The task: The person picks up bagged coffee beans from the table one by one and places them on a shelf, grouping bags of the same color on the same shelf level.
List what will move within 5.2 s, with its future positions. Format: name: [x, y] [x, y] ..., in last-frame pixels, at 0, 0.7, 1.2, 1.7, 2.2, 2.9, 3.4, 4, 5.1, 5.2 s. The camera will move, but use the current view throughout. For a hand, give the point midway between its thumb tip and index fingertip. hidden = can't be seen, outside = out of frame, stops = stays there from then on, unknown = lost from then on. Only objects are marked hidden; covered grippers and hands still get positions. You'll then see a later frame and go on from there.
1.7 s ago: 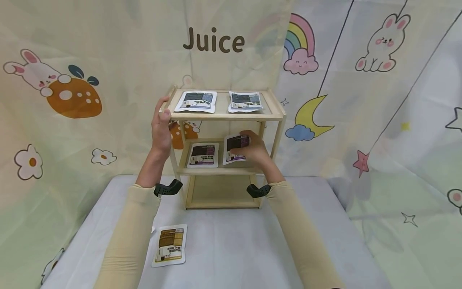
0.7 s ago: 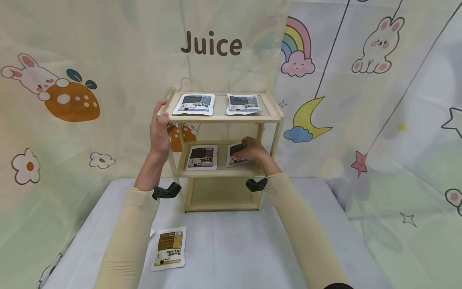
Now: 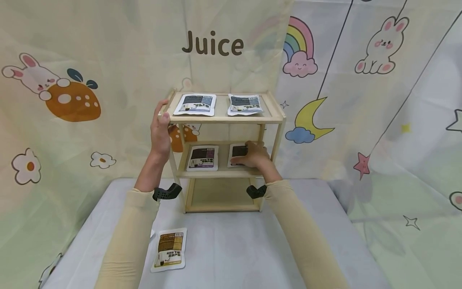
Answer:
left hand: [169, 107] [169, 106] [169, 106] [168, 107] [169, 106] [168, 108] [168, 107] [163, 105] [150, 213] [147, 218]
right hand: [240, 151] [240, 152] [242, 150] [231, 157] [250, 138] [295, 102] [283, 103] [281, 105] stops

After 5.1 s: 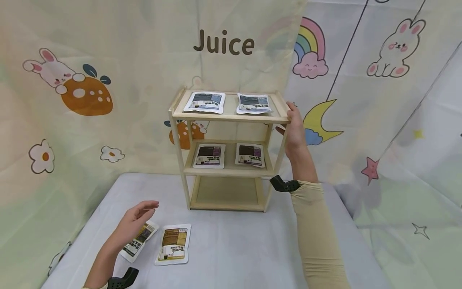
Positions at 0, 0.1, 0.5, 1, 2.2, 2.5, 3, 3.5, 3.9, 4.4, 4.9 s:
yellow-labeled coffee bag: [139, 241] [139, 241] [140, 239] [135, 242] [183, 226] [199, 222] [213, 207] [212, 192] stops
left hand: [157, 207] [154, 213] [145, 226] [139, 235] [189, 218] [205, 213] [217, 200] [216, 186] stops

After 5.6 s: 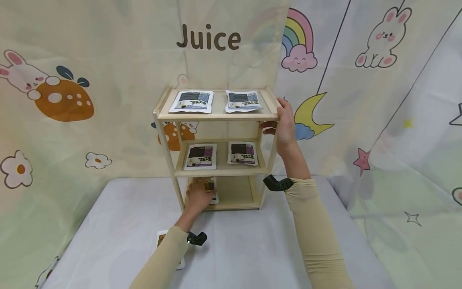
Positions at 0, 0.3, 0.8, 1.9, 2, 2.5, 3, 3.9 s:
orange-yellow-labeled coffee bag: [170, 250] [170, 250] [170, 250] [171, 250] [171, 250] [174, 246] [195, 233] [226, 203]
left hand: [214, 185] [217, 192] [203, 209] [175, 233] [173, 235] [178, 235] [199, 221] [231, 193]

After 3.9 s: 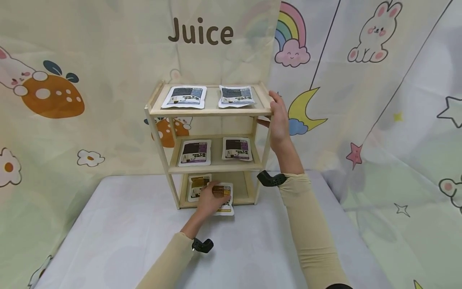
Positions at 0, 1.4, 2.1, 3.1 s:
orange-yellow-labeled coffee bag: [220, 199] [232, 186] stops
left hand: [226, 189] [237, 178] stops

